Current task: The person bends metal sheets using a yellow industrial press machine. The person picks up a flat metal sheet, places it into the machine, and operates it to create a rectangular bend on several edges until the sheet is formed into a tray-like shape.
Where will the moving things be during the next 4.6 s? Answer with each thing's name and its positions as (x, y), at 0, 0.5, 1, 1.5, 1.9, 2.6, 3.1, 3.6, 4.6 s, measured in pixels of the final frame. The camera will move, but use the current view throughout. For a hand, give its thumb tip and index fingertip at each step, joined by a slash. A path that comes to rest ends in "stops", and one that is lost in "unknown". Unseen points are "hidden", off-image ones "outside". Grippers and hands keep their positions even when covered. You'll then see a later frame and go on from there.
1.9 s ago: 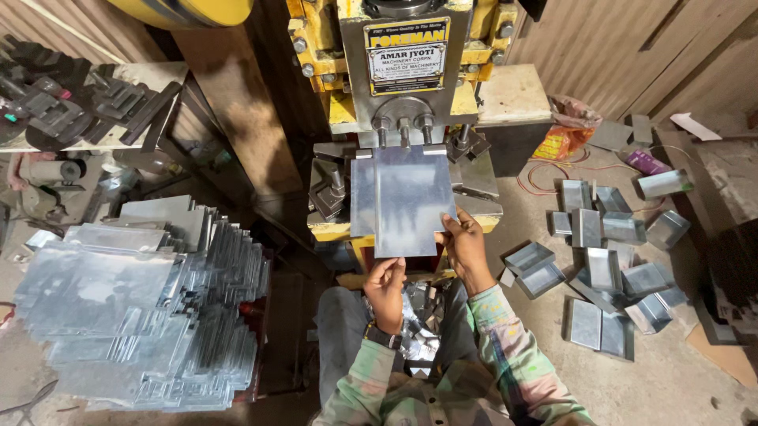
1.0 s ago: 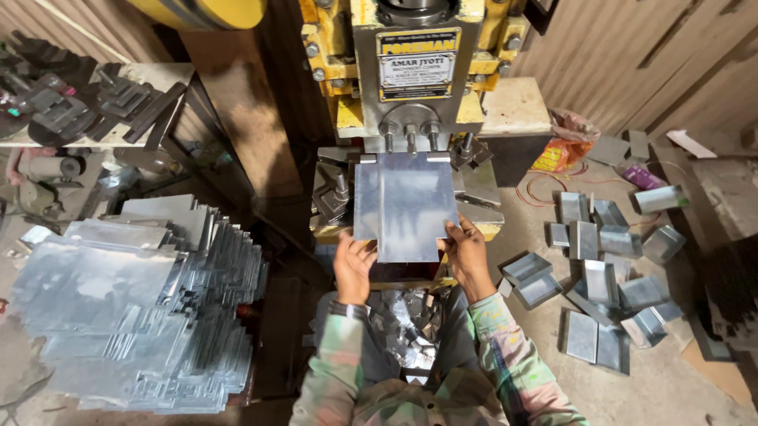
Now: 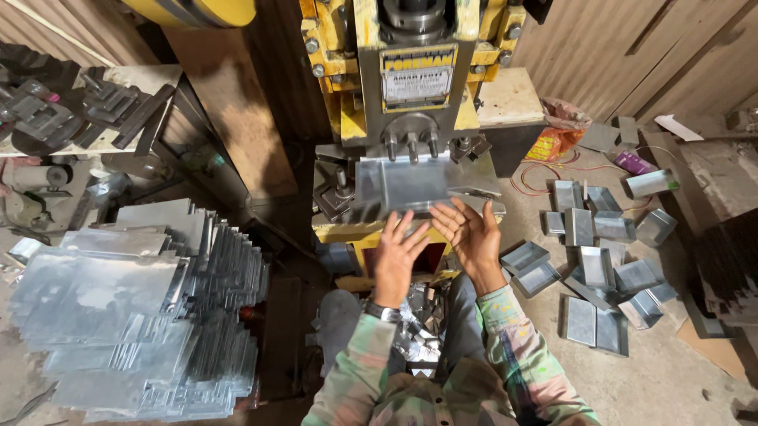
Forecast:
notched metal sheet / tray: (409, 186) (414, 193) (418, 299) (408, 201) (409, 195) (409, 184) (404, 197) (411, 182) (407, 224)
left hand: (382, 238)/(399, 220) (391, 219)/(398, 230) (363, 225)/(377, 227) (362, 224)/(367, 218) (350, 213)/(370, 210) (332, 212)/(380, 213) (359, 260)/(374, 254) (367, 266)/(381, 260) (361, 213)/(370, 211)
right hand: (491, 203)/(451, 200) (523, 223)/(467, 217) (468, 271)/(450, 247) (452, 211)/(454, 192) (480, 187)/(457, 185) (470, 178)/(444, 180) (415, 230)/(409, 233) (418, 208)/(403, 213) (460, 205)/(441, 211)

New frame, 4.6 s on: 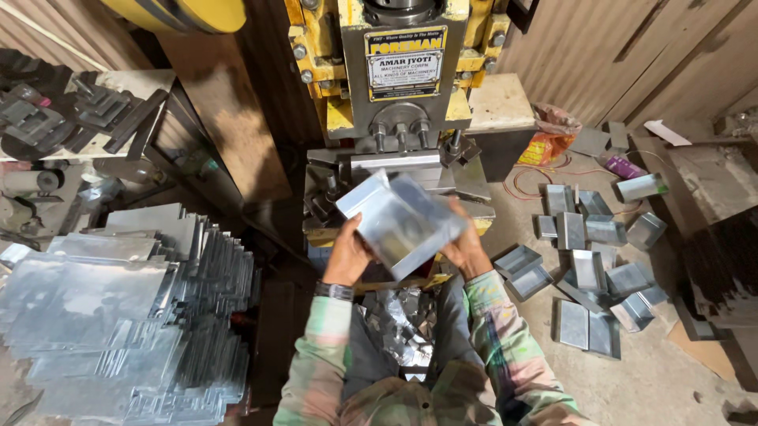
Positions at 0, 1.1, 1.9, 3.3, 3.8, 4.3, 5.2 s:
notched metal sheet / tray: (400, 222) (403, 172) (402, 170) (651, 233) stops
notched metal sheet / tray: (80, 299) (80, 299) (80, 299) hidden hidden (110, 323) (426, 221)
left hand: (355, 213)/(365, 211) (357, 209)/(355, 207) (372, 205)/(360, 183) unknown
right hand: (454, 204)/(435, 210) (443, 201)/(444, 197) (439, 199)/(445, 178) (551, 298)/(546, 296) (530, 281)/(526, 278) (520, 274)/(513, 269) (462, 238)/(458, 227)

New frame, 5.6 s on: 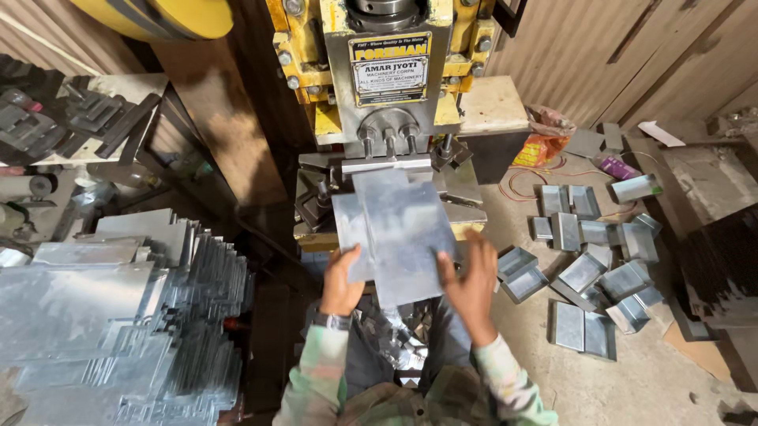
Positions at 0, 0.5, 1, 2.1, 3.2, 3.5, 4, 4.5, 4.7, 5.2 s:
notched metal sheet / tray: (393, 234) (388, 210) (396, 211) (400, 199) (396, 193) (413, 204) (390, 186) (395, 171) (391, 179) (397, 222)
left hand: (356, 247)/(358, 244) (345, 232)/(350, 232) (320, 231)/(363, 227) (352, 235)/(359, 221) (332, 232)/(361, 231) (342, 267)/(357, 257) (349, 282)/(363, 271) (349, 272)/(368, 264) (342, 254)/(367, 248) (348, 221)/(359, 227)
right hand: (437, 260)/(443, 247) (432, 229)/(427, 228) (480, 208)/(428, 211) (441, 229)/(435, 221) (452, 191)/(443, 194) (429, 247)/(429, 247) (388, 216)/(381, 226) (409, 205)/(389, 208) (394, 187)/(379, 192) (460, 208)/(430, 214)

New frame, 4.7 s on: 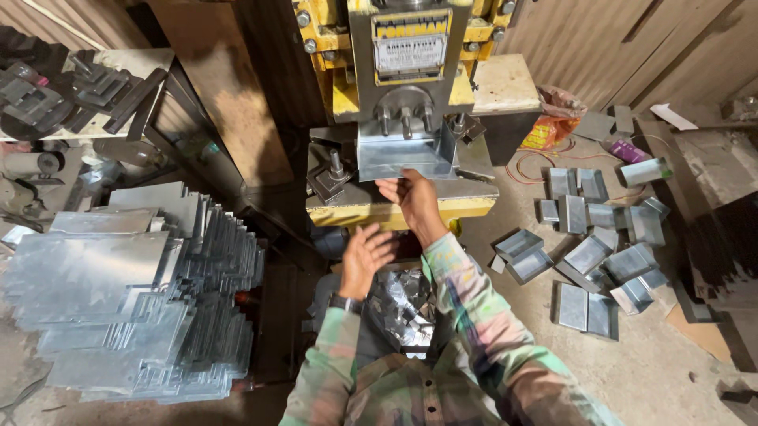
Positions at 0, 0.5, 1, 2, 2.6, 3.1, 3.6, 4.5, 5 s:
notched metal sheet / tray: (405, 155) (411, 199) (408, 155) (407, 152) (493, 229) (626, 240) (578, 242) stops
left hand: (355, 230)/(379, 225) (362, 197)/(372, 204) (375, 182)/(365, 172) (367, 182)/(354, 174) (275, 249)/(266, 251) unknown
right hand: (408, 164)/(393, 168) (475, 185)/(444, 191) (445, 179)/(446, 167) (447, 173)/(454, 164) (519, 249)/(535, 237) (618, 260)/(614, 273) (538, 282)/(530, 278) (506, 262)/(499, 259) (502, 264)/(497, 258)

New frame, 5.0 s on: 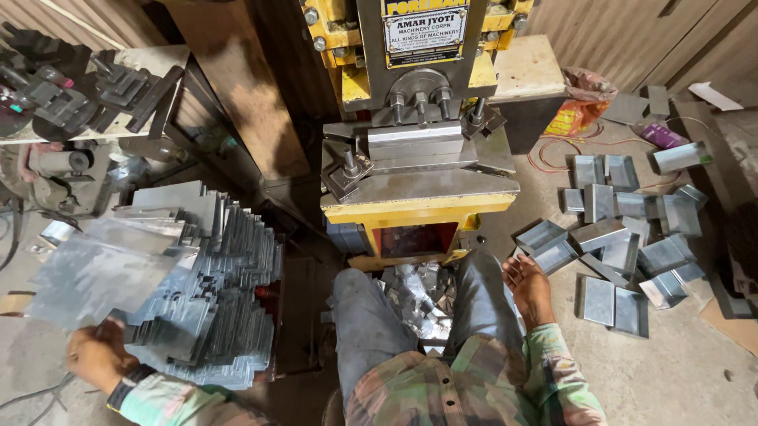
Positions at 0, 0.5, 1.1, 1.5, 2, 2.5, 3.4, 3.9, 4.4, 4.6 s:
notched metal sheet / tray: (104, 272) (291, 239) (419, 200) (432, 195) (423, 215) (425, 187) (427, 156) (471, 217) (426, 172) (422, 169)
left hand: (83, 323)/(90, 324) (250, 317)/(243, 311) (367, 239)/(366, 238) (375, 234)/(371, 227) (382, 235)/(392, 228) (383, 217)/(391, 217) (395, 219)/(412, 193) (404, 202)/(414, 199) (388, 204)/(391, 198) (378, 195)/(384, 190)
right hand: (523, 259)/(517, 253) (470, 254)/(445, 247) (475, 223)/(462, 223) (489, 218)/(478, 213) (474, 250)/(483, 219) (471, 193)/(464, 177) (505, 165)/(460, 168) (520, 196)/(501, 194) (462, 196)/(456, 188) (488, 183)/(455, 176)

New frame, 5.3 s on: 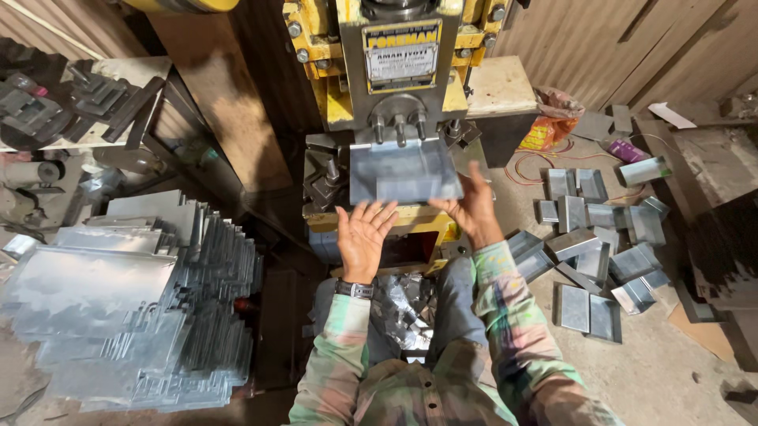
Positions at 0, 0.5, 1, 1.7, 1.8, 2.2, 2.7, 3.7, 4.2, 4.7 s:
notched metal sheet / tray: (403, 172) (412, 177) (401, 173) (399, 156) (401, 160) (417, 199) (395, 163) (398, 149) (420, 174) (601, 226)
left hand: (339, 208)/(374, 197) (359, 241)/(367, 230) (360, 252)/(366, 242) (344, 217)/(377, 212) (330, 209)/(374, 203) (368, 201)/(376, 208) (370, 184)/(374, 181) (357, 182)/(351, 178) (397, 221)/(373, 186) unknown
right hand: (470, 168)/(439, 173) (423, 208)/(415, 213) (411, 196)/(398, 213) (412, 169)/(403, 173) (417, 173)/(412, 185) (481, 183)/(445, 188) (444, 188)/(438, 172) (446, 182)/(447, 180) (460, 185)/(468, 179) (617, 248)/(634, 257)

